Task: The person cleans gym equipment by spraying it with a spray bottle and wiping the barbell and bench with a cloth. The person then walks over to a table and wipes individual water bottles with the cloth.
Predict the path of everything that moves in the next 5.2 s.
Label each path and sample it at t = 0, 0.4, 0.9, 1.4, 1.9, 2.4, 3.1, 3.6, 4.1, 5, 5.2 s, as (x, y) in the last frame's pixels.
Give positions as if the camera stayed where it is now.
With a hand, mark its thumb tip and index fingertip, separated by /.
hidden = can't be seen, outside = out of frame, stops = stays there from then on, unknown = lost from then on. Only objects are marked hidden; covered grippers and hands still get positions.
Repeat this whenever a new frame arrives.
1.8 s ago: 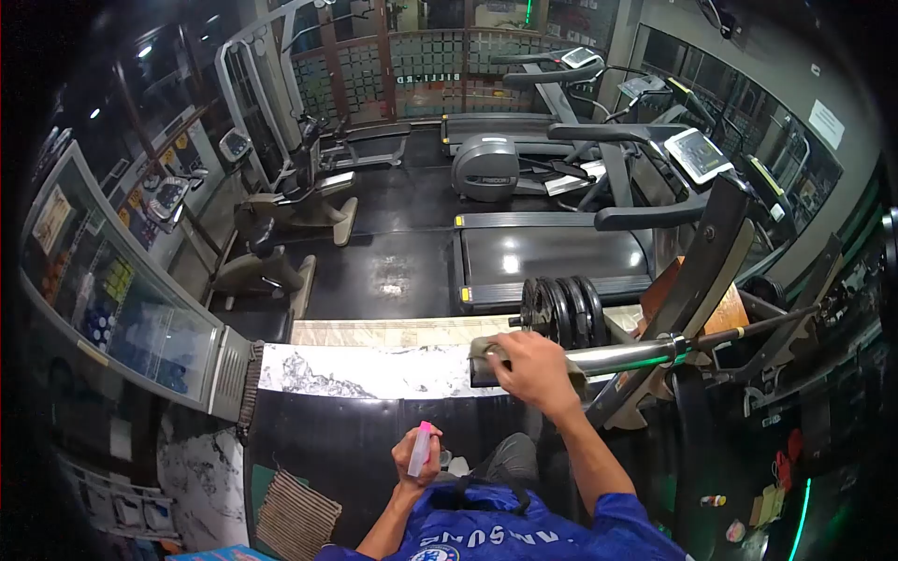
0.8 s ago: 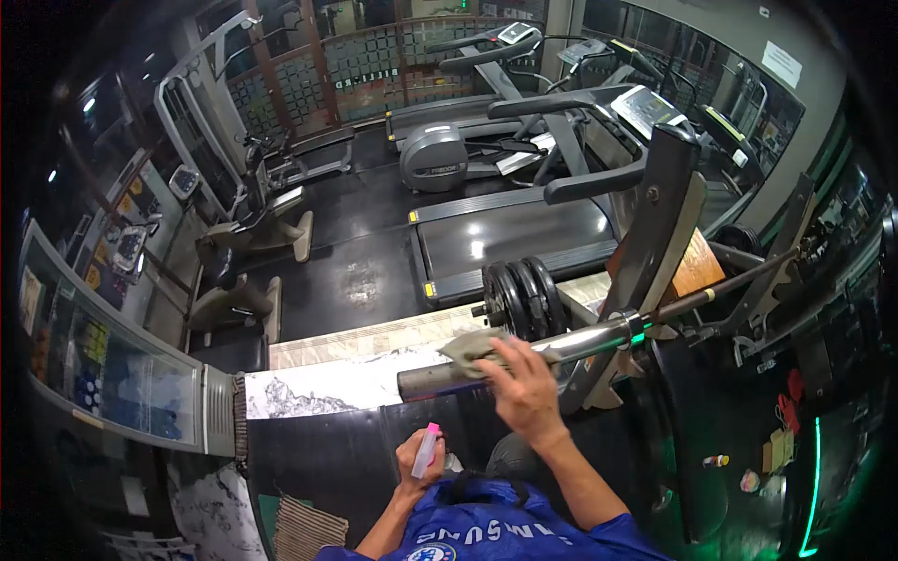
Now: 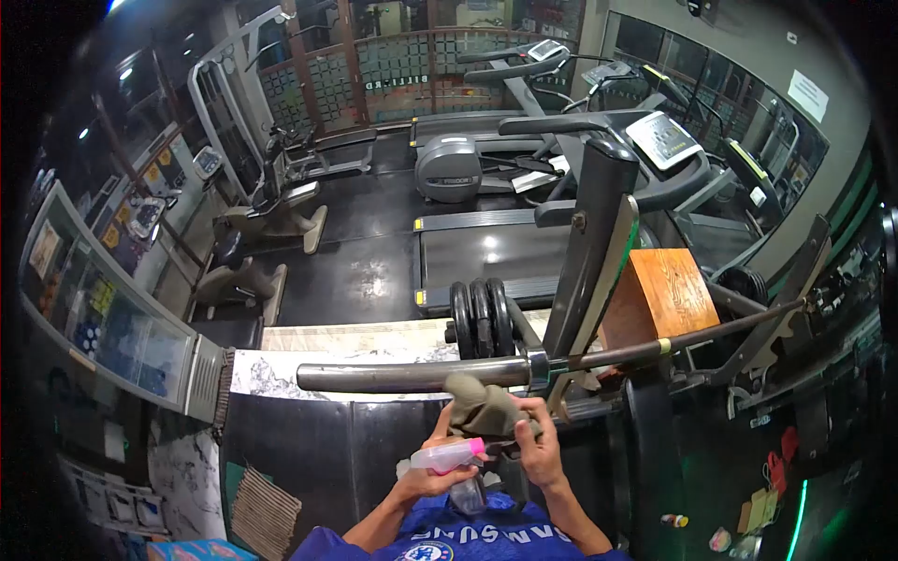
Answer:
clear spray bottle with pink nozzle: (449, 459) (479, 427) (601, 381) (635, 354) (613, 375) (608, 372) (616, 352) (634, 266) (640, 290) (635, 317) (631, 317)
olive-grey cleaning cloth: (485, 410) (506, 394) (528, 333) (529, 267) (530, 257) (513, 287) (537, 258) (570, 247) (598, 198) (553, 180) (580, 156)
left hand: (475, 465)/(479, 453) (501, 418)/(497, 402) (546, 392)/(539, 323) (530, 303)/(517, 230) (527, 283)/(530, 236) (498, 254)/(537, 281) (535, 262)/(536, 254) (581, 281)/(552, 229) (596, 236)/(583, 179) (566, 198)/(546, 159) (582, 178)/(577, 144)
right hand: (514, 421)/(508, 406) (529, 463)/(532, 429) (564, 398)/(577, 362) (597, 355)/(619, 323) (581, 370)/(608, 340) (586, 359)/(599, 343) (598, 335)/(616, 332) (613, 253)/(630, 248) (623, 273)/(635, 269) (619, 299)/(631, 291) (615, 300)/(627, 292)

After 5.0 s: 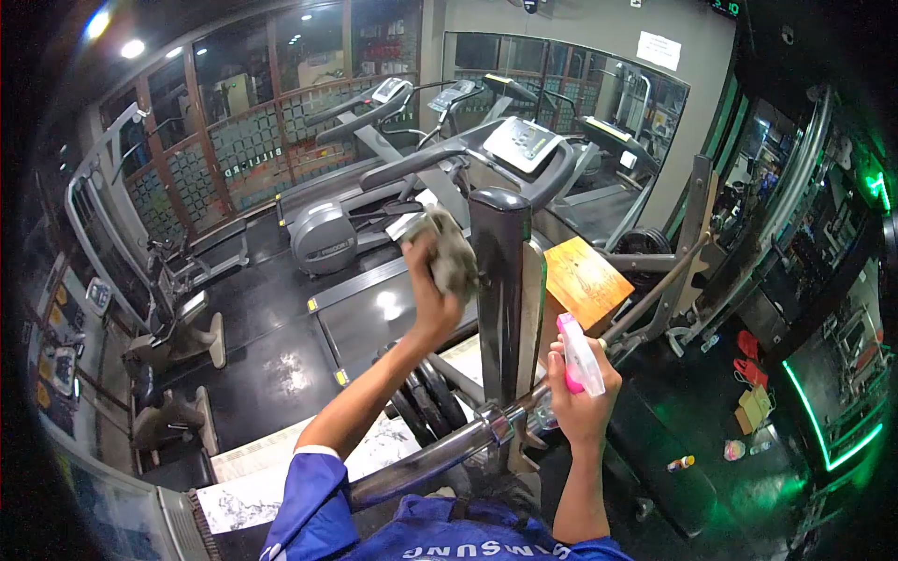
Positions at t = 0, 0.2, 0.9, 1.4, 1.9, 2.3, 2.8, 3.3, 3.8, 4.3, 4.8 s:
clear spray bottle with pink nozzle: (578, 360) (573, 361) (570, 372) (563, 375) (571, 379) (565, 378) (571, 386) (571, 386) (568, 373) (559, 377) (551, 371)
olive-grey cleaning cloth: (448, 252) (467, 217) (474, 301) (508, 385) (507, 364) (516, 237) (523, 191) (485, 180) (532, 225) (536, 213) (504, 333)
left hand: (466, 266)/(436, 234) (475, 238)/(461, 205) (467, 308)/(460, 282) (485, 398)/(506, 390) (492, 383)/(509, 365) (514, 270)/(518, 219) (514, 165)/(501, 161) (506, 172)/(488, 176) (534, 240)/(545, 214) (535, 257)/(550, 231) (506, 369)/(520, 354)
right hand: (557, 351)/(565, 338) (553, 353)/(561, 341) (547, 366)/(554, 355) (545, 366)/(551, 354) (548, 375)/(556, 359) (547, 368)/(553, 356) (552, 376)/(558, 364) (548, 382)/(556, 371) (547, 372)/(553, 360) (538, 372)/(543, 358) (529, 366)/(533, 352)

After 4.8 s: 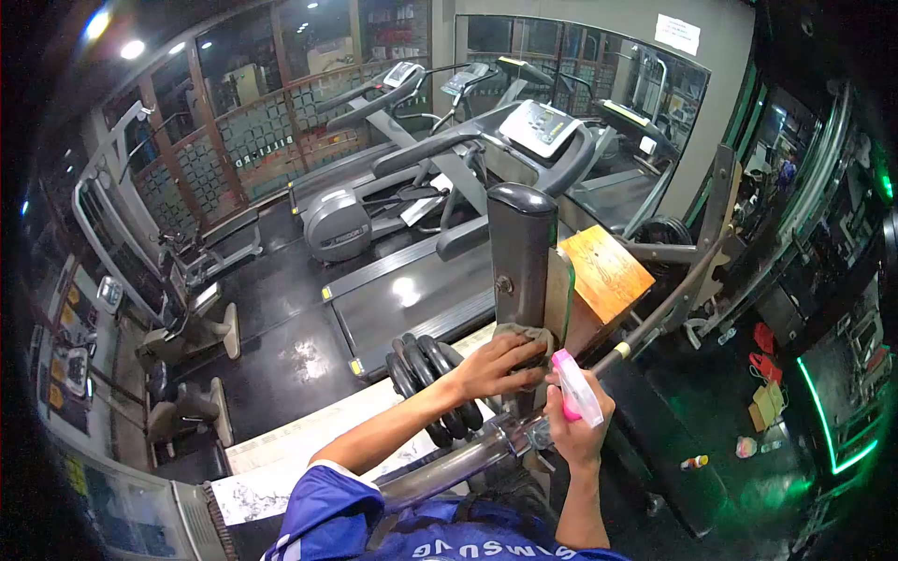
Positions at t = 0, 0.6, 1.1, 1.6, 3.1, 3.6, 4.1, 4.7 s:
clear spray bottle with pink nozzle: (575, 393) (592, 397) (585, 403) (594, 417) (587, 412) (610, 423) (619, 437) (585, 435)
olive-grey cleaning cloth: (525, 344) (533, 357) (521, 229) (479, 243) (542, 283) (526, 379) (546, 399) (553, 383)
left hand: (526, 382)/(541, 368) (540, 391)/(549, 361) (535, 256)/(535, 226) (472, 208)/(468, 196) (545, 323)/(549, 297) (520, 397)/(540, 396) (538, 420)/(556, 398) (553, 390)/(558, 375)
right hand: (551, 387)/(557, 372) (563, 385)/(566, 376) (555, 393)/(561, 382) (568, 403)/(569, 395) (563, 401)/(567, 391) (587, 412)/(593, 400) (596, 425)/(602, 411) (562, 449)/(576, 405)

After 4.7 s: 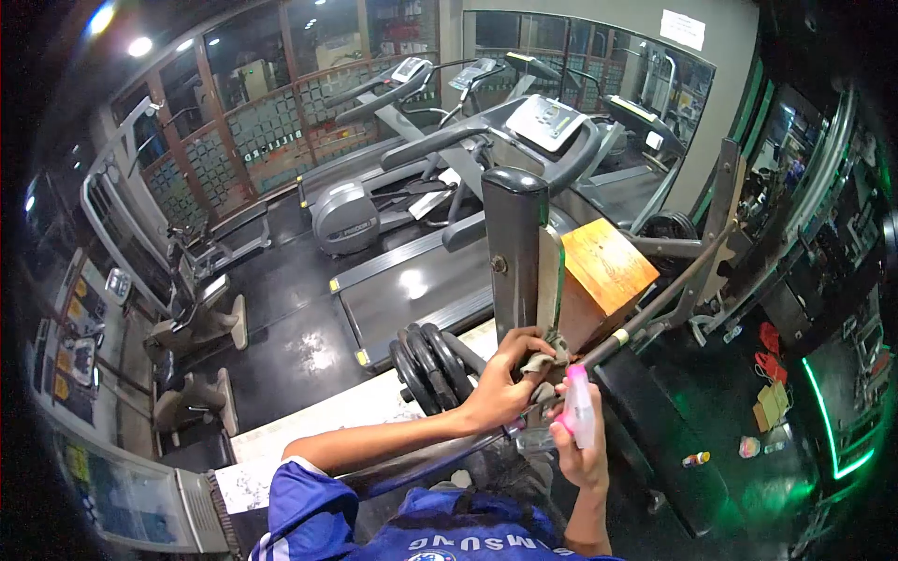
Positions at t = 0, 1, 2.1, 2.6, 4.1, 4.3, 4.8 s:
clear spray bottle with pink nozzle: (575, 411) (601, 468) (545, 491) (542, 485) (608, 440) (614, 441) (619, 435)
olive-grey cleaning cloth: (544, 359) (600, 427) (550, 420) (556, 402) (606, 357) stops
left hand: (545, 367)/(550, 352) (627, 461)/(592, 427) (561, 484)/(547, 466) (555, 481)/(548, 461) (619, 435)/(609, 418) (622, 439)/(615, 422) (629, 429)/(619, 415)
right hand: (552, 424)/(566, 382) (602, 452)/(584, 412) (569, 427)/(547, 404) (571, 415)/(555, 403) (604, 373)/(594, 343) (599, 365)/(583, 343) (614, 375)/(610, 361)

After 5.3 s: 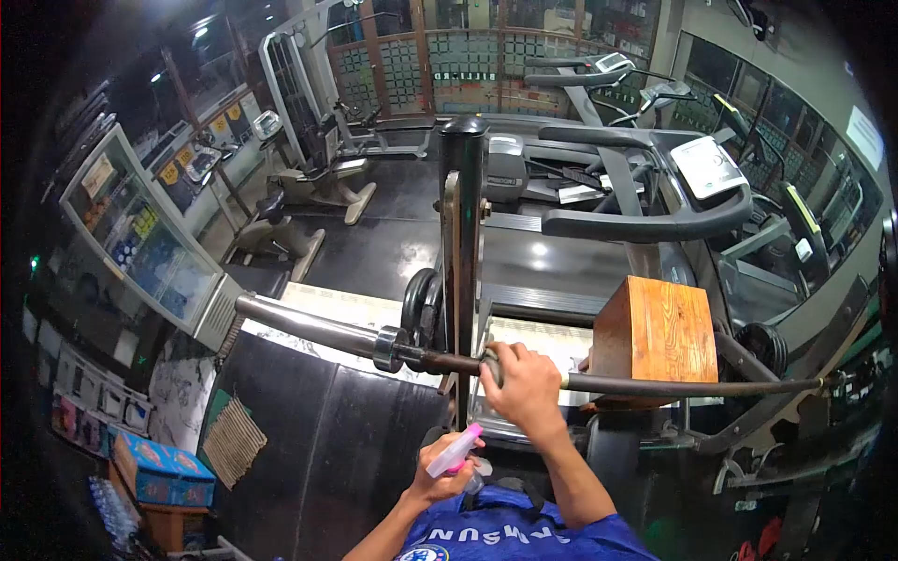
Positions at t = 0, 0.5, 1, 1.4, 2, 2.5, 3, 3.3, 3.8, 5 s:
clear spray bottle with pink nozzle: (455, 453) (453, 456) (469, 457) (471, 462) (477, 462) (478, 464) (487, 458) (490, 461) (483, 465) (492, 485)
olive-grey cleaning cloth: (495, 365) (493, 363) (534, 375) (540, 362) (574, 354) (563, 364) (629, 381) (589, 372) (593, 375) (608, 382)
left hand: (471, 461)/(473, 436) (471, 463)/(473, 439) (484, 466)/(488, 441) (485, 470)/(489, 445) (492, 472)/(496, 448) (492, 473)/(496, 448) (501, 468)/(508, 443) (502, 470)/(510, 447) (497, 475)/(504, 450) (501, 494)/(514, 473)
right hand: (488, 368)/(495, 348) (502, 391)/(498, 368) (532, 379)/(541, 360) (533, 356)/(542, 353) (570, 378)/(575, 356) (563, 360)/(571, 353) (630, 388)/(642, 365) (591, 367)/(602, 364) (587, 396)/(596, 377) (604, 409)/(611, 391)

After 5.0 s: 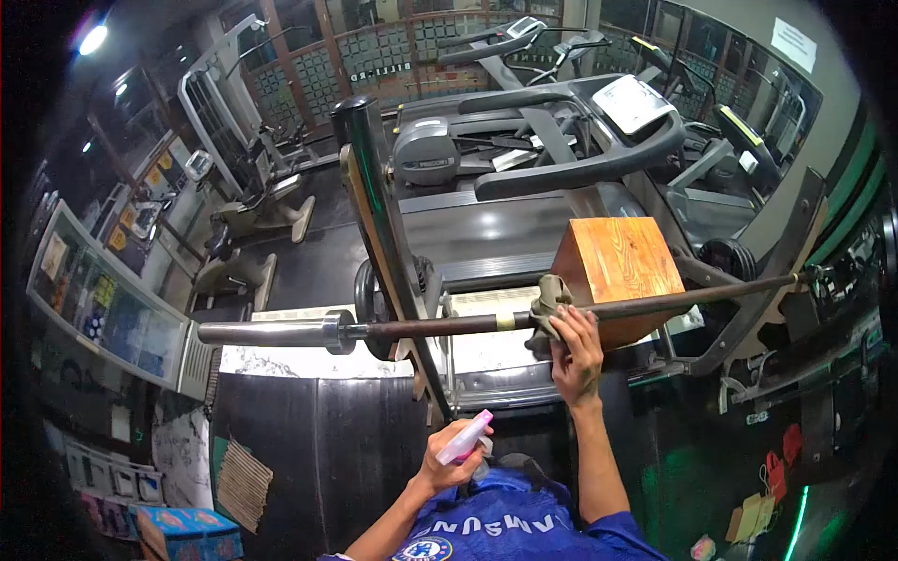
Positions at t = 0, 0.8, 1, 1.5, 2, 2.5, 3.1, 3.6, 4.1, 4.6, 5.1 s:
clear spray bottle with pink nozzle: (464, 440) (469, 488) (475, 474) (518, 416) (543, 378) (546, 386) (557, 387) (562, 398) (572, 382) stops
olive-grey cleaning cloth: (549, 309) (561, 436) (578, 416) (564, 294) (650, 275) (587, 297) (693, 279) (586, 287) (699, 281) (692, 279) (664, 288)
left hand: (477, 448)/(482, 423) (487, 499)/(494, 479) (499, 486)/(505, 463) (540, 423)/(540, 397) (563, 379)/(557, 354) (567, 383)/(560, 365) (575, 386)/(571, 369) (577, 393)/(576, 376) (589, 380)/(589, 364) stops
right hand: (554, 337)/(554, 316) (592, 425)/(567, 407) (615, 406)/(595, 380) (576, 325)/(566, 310) (651, 297)/(658, 277) (599, 321)/(583, 294) (700, 299)/(690, 279) (596, 321)/(579, 304) (702, 305)/(694, 287) (704, 288)/(707, 274) (659, 318)/(663, 291)

